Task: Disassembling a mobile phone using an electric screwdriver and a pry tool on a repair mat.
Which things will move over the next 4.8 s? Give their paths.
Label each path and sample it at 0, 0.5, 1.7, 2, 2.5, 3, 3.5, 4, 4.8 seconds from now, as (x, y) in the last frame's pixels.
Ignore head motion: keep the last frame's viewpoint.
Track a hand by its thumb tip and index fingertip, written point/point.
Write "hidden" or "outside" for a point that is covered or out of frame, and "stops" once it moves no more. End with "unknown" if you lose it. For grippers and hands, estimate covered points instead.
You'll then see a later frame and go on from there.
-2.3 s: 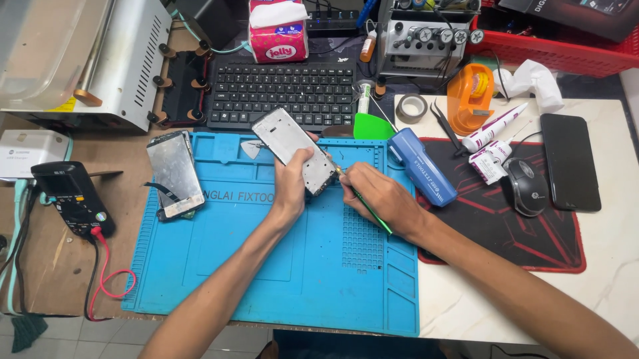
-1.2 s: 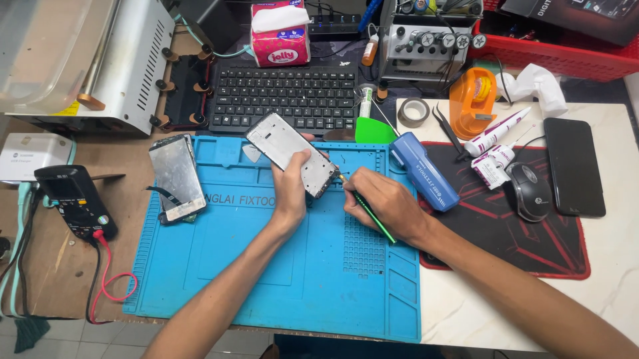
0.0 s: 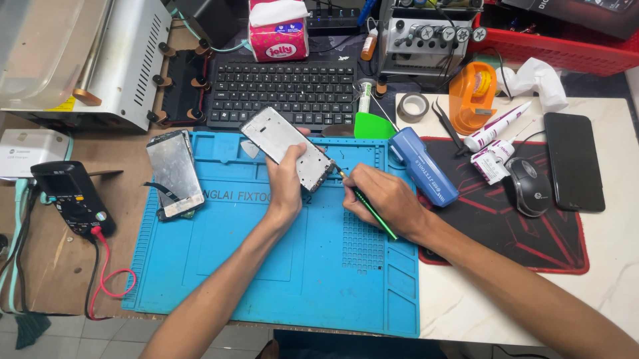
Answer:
left hand: (304, 145)/(306, 131) (304, 146)/(301, 131) (301, 143)/(298, 129) (301, 145)/(298, 131) (304, 144)/(298, 130) (316, 146)/(301, 143) (314, 142)/(297, 136) stops

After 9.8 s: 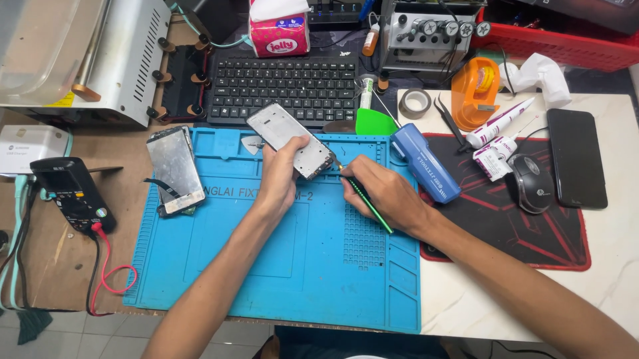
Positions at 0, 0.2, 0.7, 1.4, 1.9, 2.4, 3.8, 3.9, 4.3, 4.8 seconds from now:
silver phone chassis: (292, 141) (290, 141) (292, 141) (293, 142) (293, 142) (301, 143) (289, 137) (287, 137) (295, 138) (310, 144)
green-handled precision knife: (362, 196) (363, 195) (364, 193) (364, 192) (359, 196) (359, 198) (361, 192) (367, 188) (374, 185) (340, 146)
left hand: (312, 131)/(290, 131) (312, 131)/(291, 131) (313, 133)/(292, 131) (316, 135)/(297, 131) (316, 134)/(295, 131) (323, 136)/(305, 132) (312, 129)/(295, 124) (310, 131)/(290, 127) (326, 134)/(308, 127) (324, 142)/(318, 132)
right hand: (344, 181)/(343, 177) (345, 179)/(345, 178) (345, 178)/(347, 180) (344, 178)/(347, 183) (343, 178)/(344, 184) (345, 175)/(347, 173) (348, 175)/(347, 173) (355, 163)/(349, 164) (374, 158)/(357, 148) (436, 121)/(457, 116)

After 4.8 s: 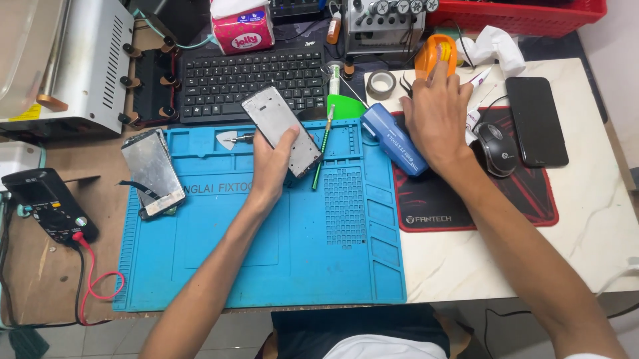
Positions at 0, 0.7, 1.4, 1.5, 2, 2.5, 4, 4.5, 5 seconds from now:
silver phone chassis: (282, 132) (304, 141) (299, 140) (291, 136) (296, 141) (292, 141) (291, 140) (287, 136) (299, 145)
black curved tweezers: (407, 88) (404, 87) (341, 150) (337, 155) (346, 154) (343, 162) (336, 164) (336, 160) (342, 160)
left hand: (295, 128)/(289, 120) (314, 136)/(324, 131) (312, 129)/(311, 129) (305, 125)/(301, 125) (308, 137)/(284, 120) (303, 136)/(269, 119) (304, 138)/(261, 121) (302, 134)/(257, 119) (311, 141)/(267, 127)
right hand: (402, 99)/(422, 92) (409, 93)/(417, 85) (347, 149)/(348, 141) (336, 154)/(340, 149) (341, 157)/(342, 156) (343, 169)/(342, 166) (340, 171)/(342, 168) (339, 167)/(339, 163) (341, 165)/(344, 162)

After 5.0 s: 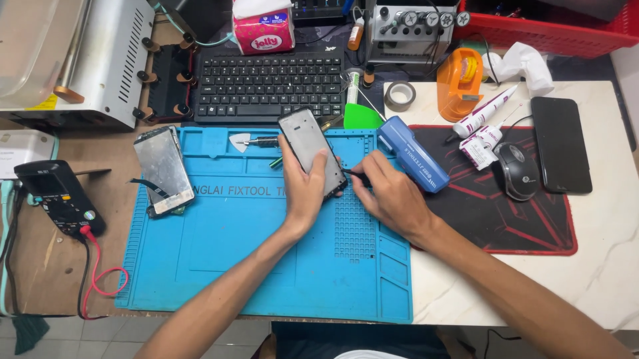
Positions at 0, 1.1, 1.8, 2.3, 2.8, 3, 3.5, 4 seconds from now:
silver phone chassis: (313, 153) (307, 149) (307, 150) (306, 149) (308, 150) (306, 150) (301, 142) (287, 132)
black curved tweezers: (358, 176) (362, 178) (365, 180) (363, 180) (359, 174) (363, 171) (374, 159) (348, 144)
left hand: (326, 150)/(281, 132) (317, 147)/(272, 130) (317, 148)/(273, 130) (320, 146)/(274, 131) (319, 147)/(275, 131) (318, 147)/(274, 131) (316, 147)/(283, 124) (299, 136)/(271, 119)
right hand: (353, 177)/(358, 174) (355, 178)/(356, 176) (356, 179)/(357, 176) (356, 180)/(357, 178) (351, 173)/(352, 172) (352, 168)/(352, 166) (342, 168)/(343, 156) (323, 150)/(328, 155)

